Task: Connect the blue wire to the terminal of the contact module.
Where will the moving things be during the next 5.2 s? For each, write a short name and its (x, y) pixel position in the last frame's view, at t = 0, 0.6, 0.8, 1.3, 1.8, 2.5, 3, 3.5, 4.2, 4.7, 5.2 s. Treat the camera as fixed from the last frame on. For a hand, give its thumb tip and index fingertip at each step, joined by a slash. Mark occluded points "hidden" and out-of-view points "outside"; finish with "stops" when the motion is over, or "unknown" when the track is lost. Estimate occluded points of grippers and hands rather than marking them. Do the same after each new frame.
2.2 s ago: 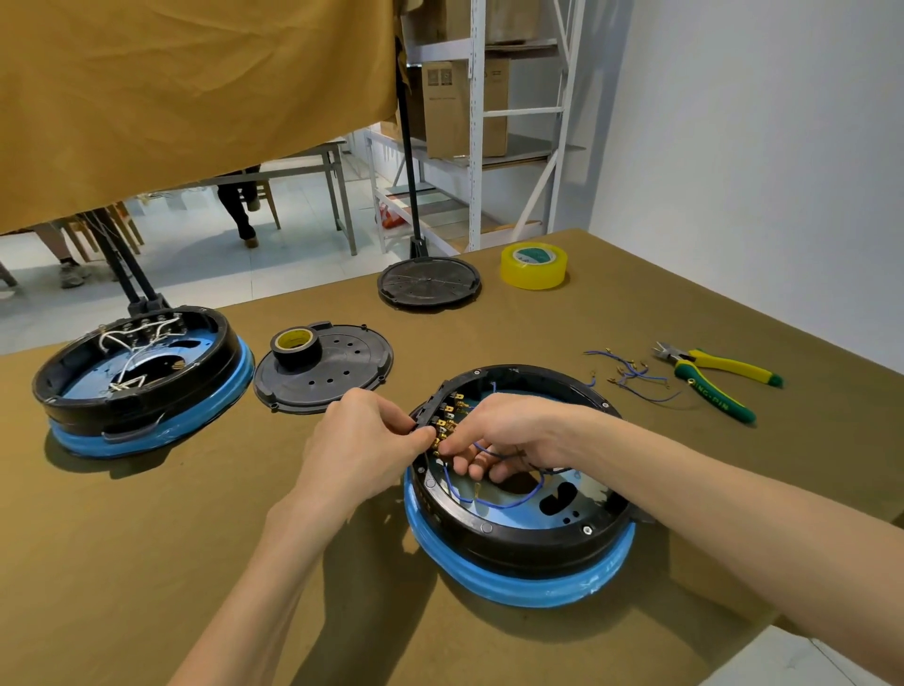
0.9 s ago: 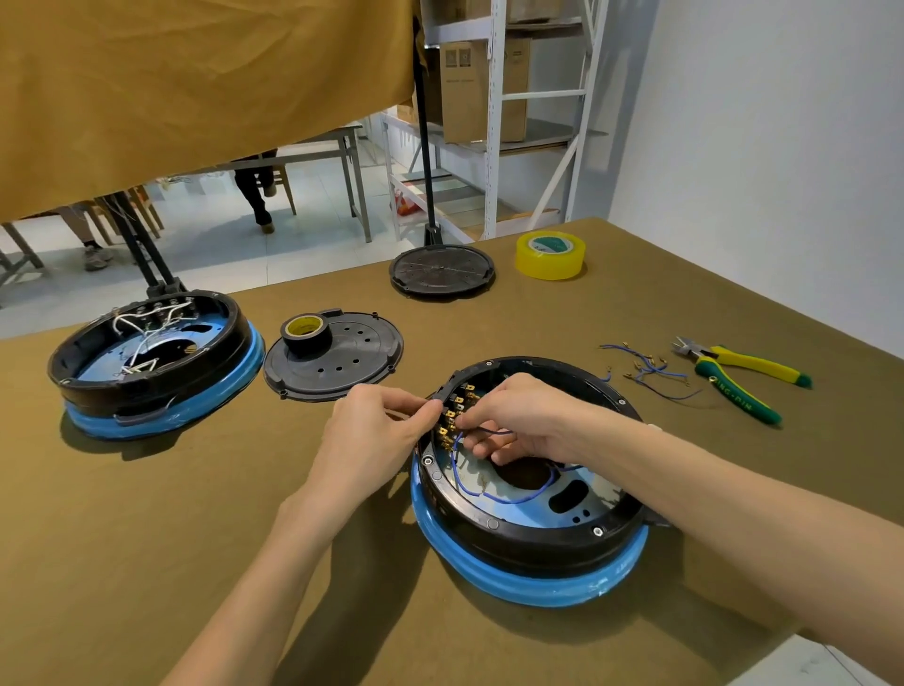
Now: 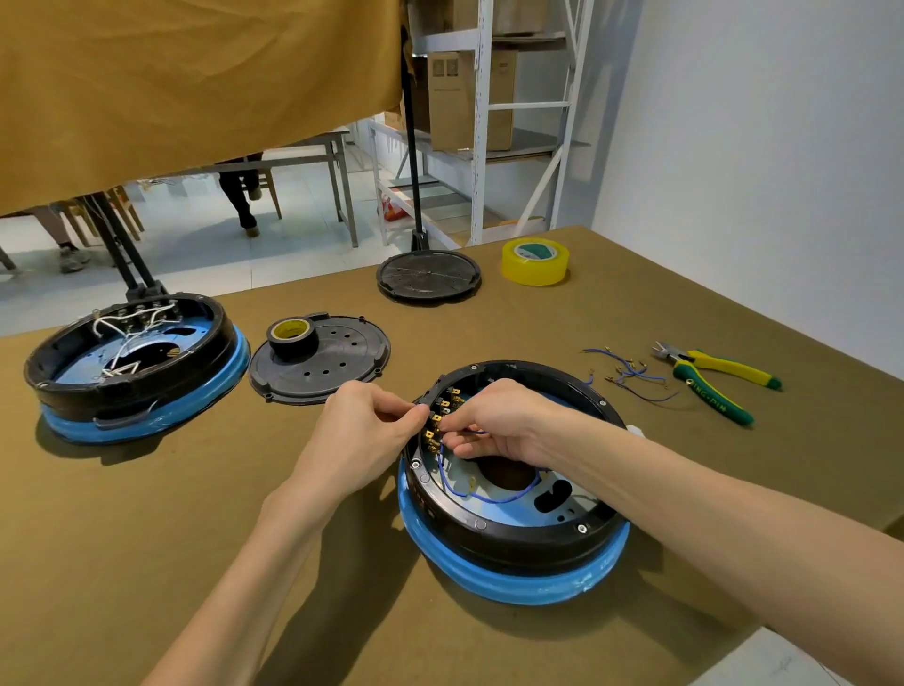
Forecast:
short blue wire with brass terminals: (469, 433) (464, 414) (467, 419) (474, 431) (481, 396) stops
short blue jumper wire: (631, 373) (631, 373) (631, 373) (631, 373) (631, 373) (590, 369) (495, 355) (468, 366) (453, 414) stops
left hand: (423, 401)/(425, 406) (429, 396)/(411, 434) (428, 396)/(410, 440) (429, 394)/(409, 407) (430, 388)/(424, 374) (434, 380)/(441, 363) (462, 350)/(462, 349) (454, 357)/(460, 361) (421, 386)/(423, 373) stops
right hand: (442, 428)/(440, 434) (436, 451)/(438, 457) (437, 452)/(439, 449) (438, 431)/(441, 439) (492, 355)/(492, 376) (592, 344)/(592, 350) (508, 328)/(503, 334) (471, 372)/(473, 373) (451, 387)/(457, 392) (449, 389)/(455, 397) (445, 389)/(449, 396)

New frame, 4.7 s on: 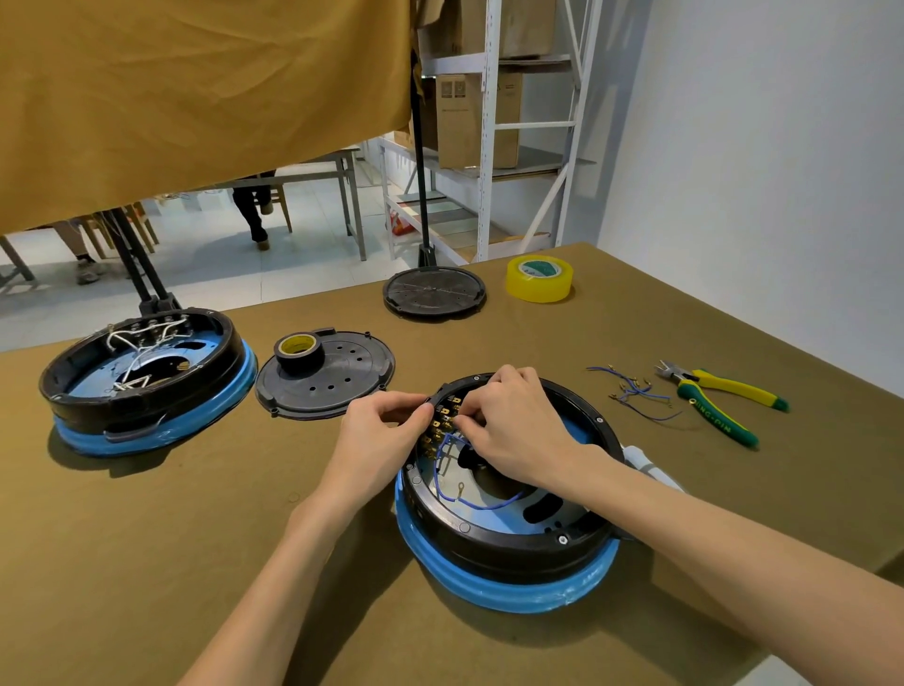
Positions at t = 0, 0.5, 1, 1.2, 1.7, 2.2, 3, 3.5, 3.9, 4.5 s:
branched blue wire with brass connectors: (631, 388) (631, 388) (631, 388) (631, 388) (631, 388) (631, 388) (631, 388) (620, 381) (612, 375) (564, 350)
left hand: (425, 403)/(426, 389) (425, 401)/(424, 389) (424, 401)/(425, 392) (424, 401)/(426, 393) (425, 401)/(425, 394) (423, 402)/(425, 394) (423, 401)/(425, 393) (426, 399)/(425, 389) (423, 407)/(427, 393) (494, 393)/(494, 367)
right hand: (452, 406)/(458, 414) (448, 407)/(452, 413) (457, 417)/(461, 417) (461, 422)/(458, 418) (464, 429)/(464, 428) (442, 409)/(447, 410) (441, 407)/(447, 406) (589, 351)/(584, 357) (632, 399)/(620, 394) (597, 327)/(587, 320)

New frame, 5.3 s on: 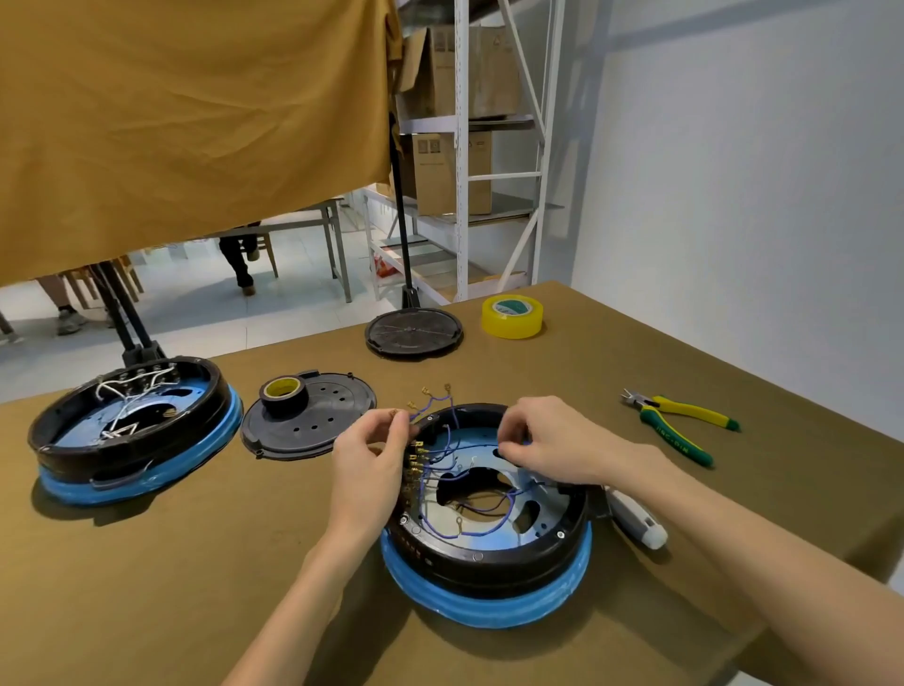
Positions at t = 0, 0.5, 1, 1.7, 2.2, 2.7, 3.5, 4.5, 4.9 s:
branched blue wire with brass connectors: (444, 412) (441, 418) (451, 423) (455, 416) (448, 439) (452, 441) (444, 432) (445, 440) (444, 401)
left hand: (403, 413)/(417, 422) (394, 425)/(409, 431) (396, 425)/(412, 431) (414, 408)/(428, 414) (420, 433)/(430, 446) (421, 451)/(436, 443) (414, 416)/(426, 416) (426, 416)/(432, 411) (425, 420)/(427, 407)
right hand: (496, 444)/(495, 443) (497, 477)/(506, 477) (531, 415)/(547, 433) (487, 378)/(482, 381) (462, 429)/(460, 427) (477, 427)/(475, 428) (459, 414)/(444, 402) (442, 423)/(437, 424) (467, 372)/(455, 374)

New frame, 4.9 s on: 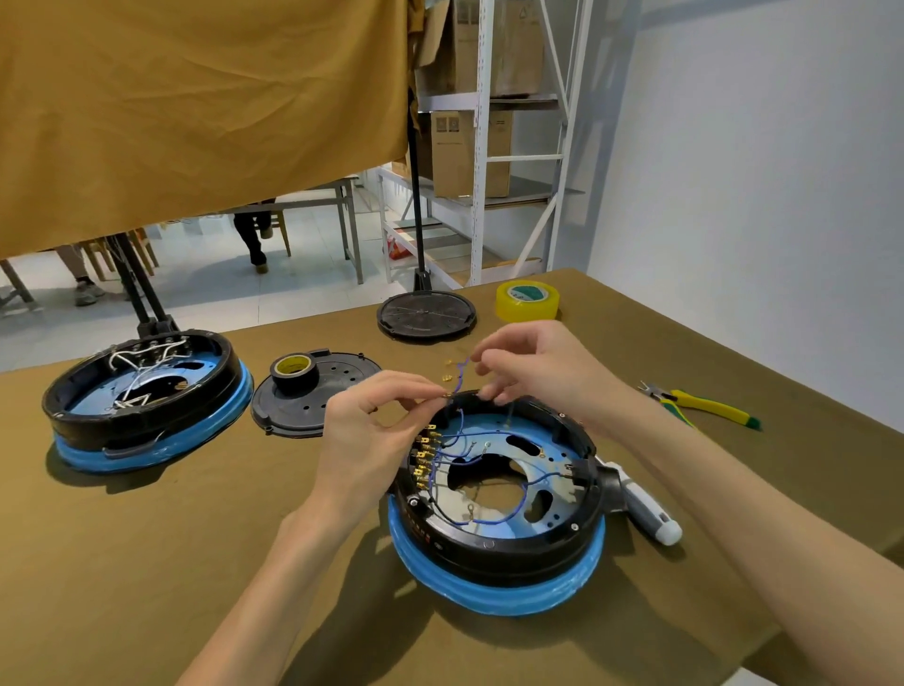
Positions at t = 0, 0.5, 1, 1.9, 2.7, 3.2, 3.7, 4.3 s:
branched blue wire with brass connectors: (460, 385) (467, 430) (478, 440) (467, 426) (474, 425) (480, 424) (470, 423) (467, 425)
left hand: (439, 404)/(441, 390) (443, 445)/(449, 435) (398, 434)/(419, 420) (414, 441)/(423, 439) (445, 442)/(452, 443) (443, 426)/(449, 420) (448, 444)/(450, 449) (449, 446)/(453, 457)
right hand: (483, 357)/(471, 358) (472, 421)/(458, 424) (457, 435)/(459, 432) (437, 455)/(435, 423) (461, 433)/(459, 421) (467, 420)/(461, 408) (454, 426)/(452, 433) (446, 427)/(444, 436)

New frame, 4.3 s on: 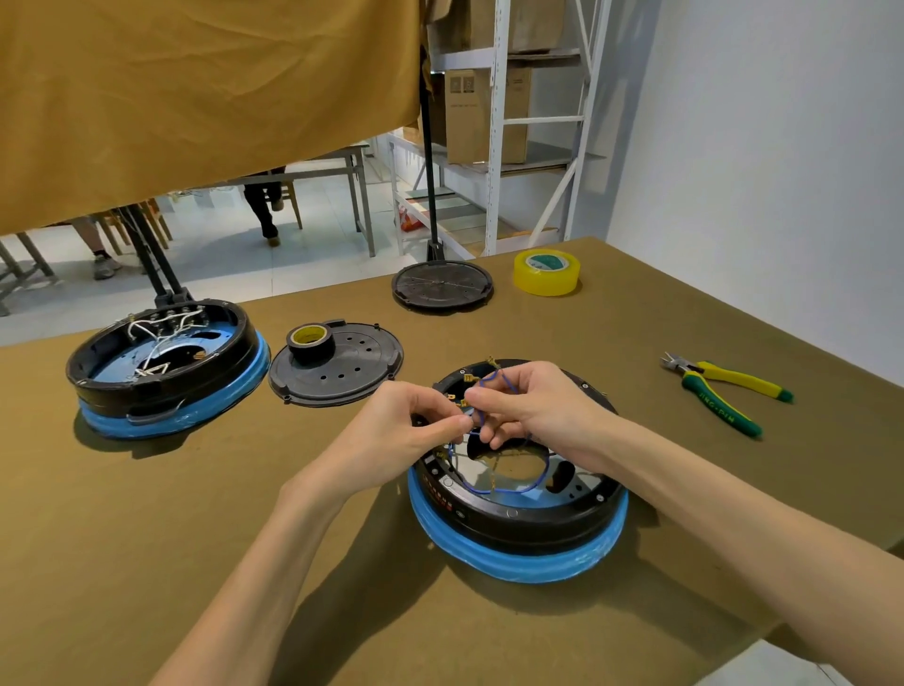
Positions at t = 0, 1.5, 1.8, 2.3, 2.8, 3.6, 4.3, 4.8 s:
branched blue wire with brass connectors: (489, 395) (508, 440) (508, 441) (508, 442) (507, 443) (510, 437) (503, 426) (502, 424)
left hand: (470, 416)/(474, 427) (424, 404)/(436, 393) (423, 404)/(435, 393) (424, 407)/(436, 392) (416, 403)/(416, 401) (427, 426)/(418, 434) (426, 405)/(424, 410) (427, 405)/(425, 414)
right hand: (467, 397)/(465, 406) (460, 447)/(458, 442) (461, 447)/(458, 445) (458, 449)/(454, 446) (450, 446)/(454, 433) (447, 433)/(455, 416) (454, 430)/(452, 435) (453, 428)/(449, 437)

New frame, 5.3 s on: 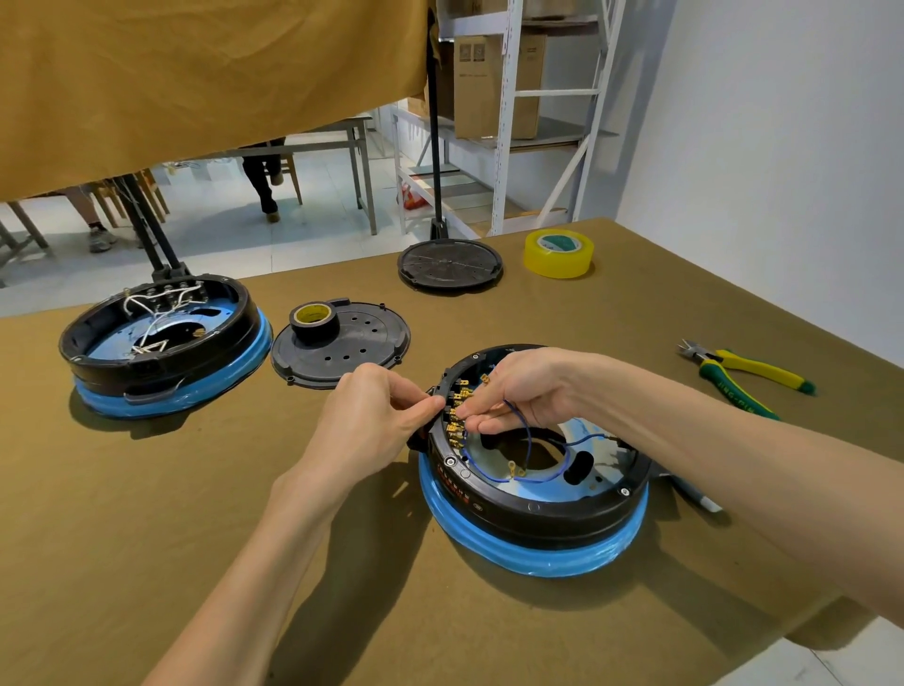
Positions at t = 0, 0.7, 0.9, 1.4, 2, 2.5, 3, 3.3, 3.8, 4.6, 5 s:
branched blue wire with brass connectors: (516, 410) (516, 411) (518, 416) (508, 411) (510, 409) (510, 409) (511, 409) (511, 411) (512, 399) (498, 396) (504, 391)
left hand: (440, 392)/(439, 402) (440, 392)/(435, 403) (441, 394)/(435, 404) (446, 381)/(439, 376) (443, 383)/(440, 377) (443, 383)/(442, 377) (442, 382)/(442, 378) (442, 382)/(442, 379) (444, 377)/(445, 361) stops
right hand: (463, 413)/(459, 423) (465, 411)/(461, 423) (464, 414)/(461, 425) (476, 397)/(476, 409) (480, 400)/(474, 408) (476, 399)/(470, 405) (468, 396)/(465, 409) (469, 397)/(466, 410) (482, 382)/(483, 394) (474, 388)/(479, 396) (471, 384)/(477, 391)

